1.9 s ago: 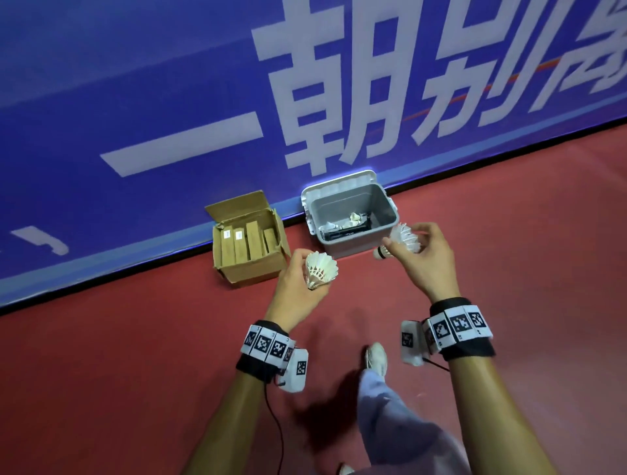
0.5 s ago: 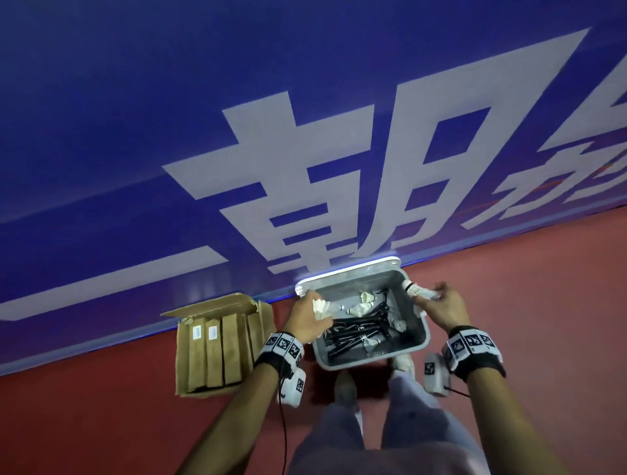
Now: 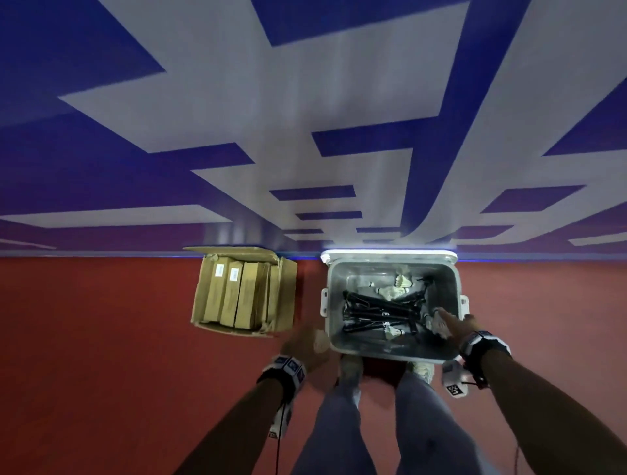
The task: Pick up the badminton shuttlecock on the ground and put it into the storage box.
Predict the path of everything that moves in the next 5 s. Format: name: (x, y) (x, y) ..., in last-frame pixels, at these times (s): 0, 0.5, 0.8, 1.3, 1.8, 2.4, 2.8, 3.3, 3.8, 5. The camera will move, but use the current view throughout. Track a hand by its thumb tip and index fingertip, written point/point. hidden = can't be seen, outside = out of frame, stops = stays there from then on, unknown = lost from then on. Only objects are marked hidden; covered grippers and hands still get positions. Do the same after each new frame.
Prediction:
white feather shuttlecock: (321, 341) (360, 301) (381, 288) (381, 288) hidden hidden hidden hidden hidden hidden
left hand: (326, 353)/(316, 329) (368, 316)/(360, 291) (383, 307)/(363, 270) (228, 385)/(199, 365) outside unknown
right hand: (438, 311)/(459, 321) (487, 289)/(491, 287) (494, 307)/(498, 303) (302, 313)/(310, 286) outside outside unknown

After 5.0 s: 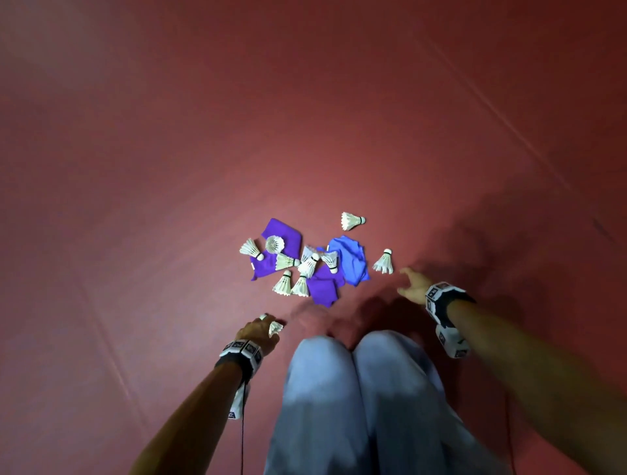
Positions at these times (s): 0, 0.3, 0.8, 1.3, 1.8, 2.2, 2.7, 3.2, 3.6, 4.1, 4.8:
white feather shuttlecock: (273, 326) (273, 325) (263, 324) (259, 306) hidden hidden hidden hidden hidden hidden hidden
white shuttlecock: (384, 261) (384, 261) (386, 271) (503, 245) hidden hidden hidden hidden hidden hidden hidden
left hand: (279, 336)/(280, 322) (280, 328)/(272, 313) (277, 338)/(266, 325) (269, 341)/(258, 292) unknown
right hand: (396, 291)/(400, 274) (384, 282)/(383, 256) (379, 282)/(383, 265) (490, 258)/(509, 238) unknown

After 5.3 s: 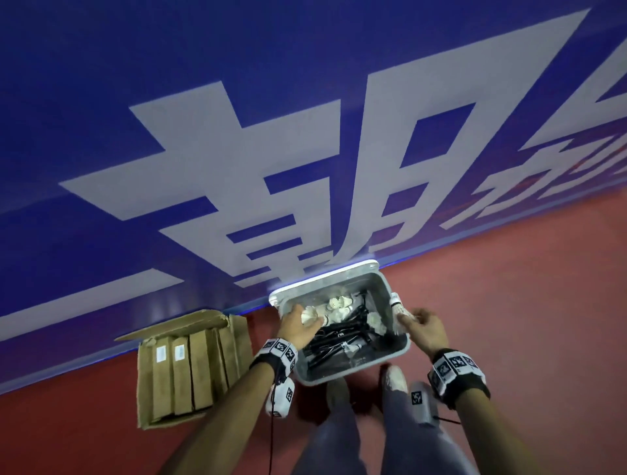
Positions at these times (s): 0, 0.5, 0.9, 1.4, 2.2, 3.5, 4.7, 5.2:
white feather shuttlecock: (311, 315) (306, 347) (322, 322) hidden hidden hidden hidden hidden
white shuttlecock: (400, 309) (378, 307) hidden hidden hidden hidden hidden hidden
left hand: (322, 318)/(306, 312) (315, 353)/(296, 338) (325, 329)/(313, 316) (324, 293)/(321, 287) (169, 320)/(150, 290) unknown
right hand: (399, 317)/(405, 320) (377, 301)/(386, 307) (369, 284)/(373, 290) (373, 275)/(374, 267) (296, 244)/(287, 206) unknown

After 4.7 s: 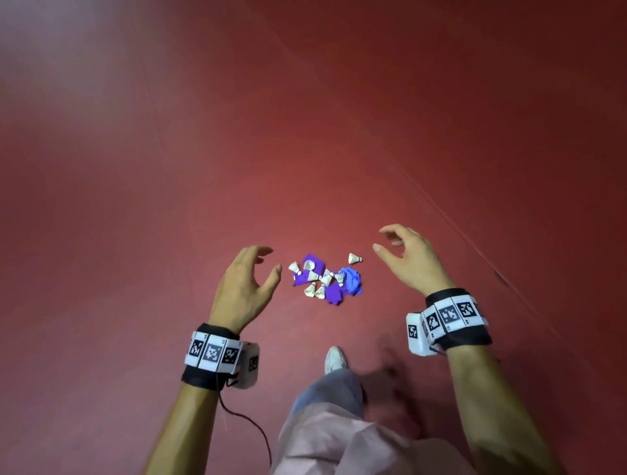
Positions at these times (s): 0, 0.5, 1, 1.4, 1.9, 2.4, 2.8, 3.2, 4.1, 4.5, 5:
white feather shuttlecock: (355, 259) (355, 259) (355, 259) (355, 259) (355, 259) (355, 258) (365, 236) (373, 165) (293, 152) (188, 331) outside
white shuttlecock: (326, 278) (326, 278) (326, 278) (326, 278) (326, 278) (326, 280) (329, 255) (359, 182) (312, 190) (229, 406) outside
left hand: (279, 269)/(272, 254) (312, 171)/(309, 164) (309, 227)/(304, 221) (317, 262)/(312, 262) (325, 282)/(318, 280) (322, 282)/(319, 282) (327, 256)/(323, 257) (354, 186)/(350, 187) (307, 165)/(298, 180) (229, 391)/(212, 403) outside
right hand: (376, 248)/(379, 236) (380, 194)/(384, 187) (384, 233)/(385, 228) (372, 251)/(369, 246) (360, 267)/(354, 264) (362, 261)/(360, 259) (365, 240)/(369, 235) (373, 165)/(369, 171) (299, 152)/(298, 157) (212, 334)/(200, 321) outside

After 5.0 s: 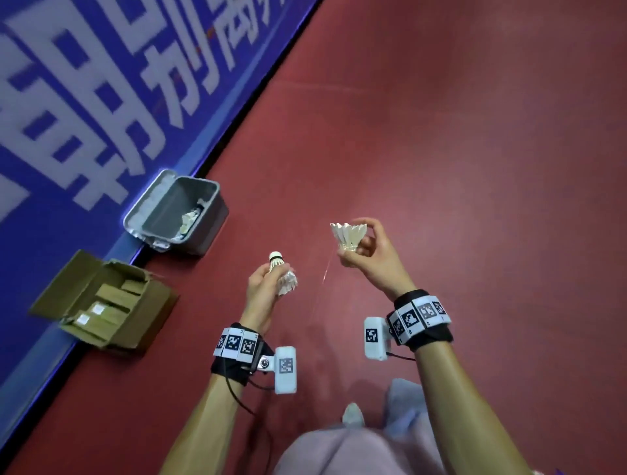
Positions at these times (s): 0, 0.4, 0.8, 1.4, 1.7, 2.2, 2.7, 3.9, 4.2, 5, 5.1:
white feather shuttlecock: (349, 237) (252, 181) (191, 129) (129, 105) (134, 110) (154, 133) hidden hidden hidden hidden hidden
white shuttlecock: (282, 274) (196, 225) (148, 174) (77, 144) (84, 132) (98, 148) (118, 169) hidden hidden hidden hidden
left hand: (292, 268)/(290, 267) (201, 227)/(200, 225) (154, 179)/(157, 180) (80, 149)/(85, 152) (93, 135)/(94, 141) (106, 148)/(104, 154) (127, 165)/(124, 180) outside outside (53, 334)/(49, 349) (71, 372)/(69, 390)
right hand: (344, 255)/(356, 228) (247, 199)/(251, 167) (186, 142)/(192, 125) (122, 110)/(130, 104) (125, 110)/(138, 107) (146, 129)/(159, 134) (131, 119)/(138, 123) outside outside outside outside

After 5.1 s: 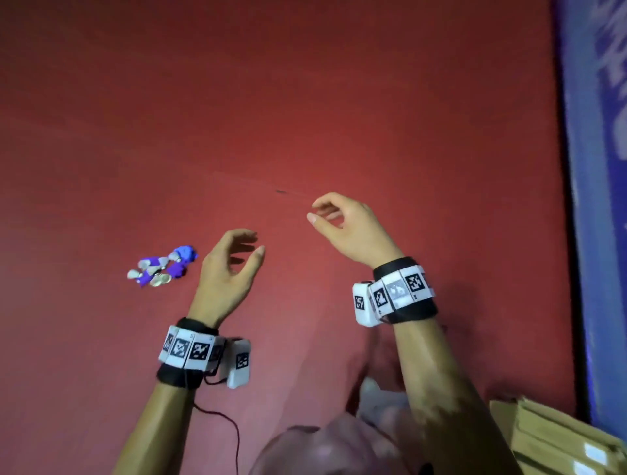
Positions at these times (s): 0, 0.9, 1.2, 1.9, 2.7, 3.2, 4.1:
white feather shuttlecock: hidden (157, 279) (157, 279) (157, 279) (157, 279) (156, 282) (74, 185)
white shuttlecock: hidden (175, 256) (175, 256) (175, 256) (175, 256) (171, 256) (111, 169)
left hand: (262, 250)/(258, 239) (61, 224)/(56, 222) (51, 199)/(47, 199) (20, 188)/(17, 192) (148, 274)/(143, 280) (160, 279)/(152, 286) (80, 185)/(78, 191)
right hand: (312, 217)/(316, 212) (98, 168)/(100, 165) (99, 158)/(104, 156) (119, 170)/(123, 168) (174, 244)/(172, 247) (174, 254)/(175, 258) (102, 168)/(106, 164)

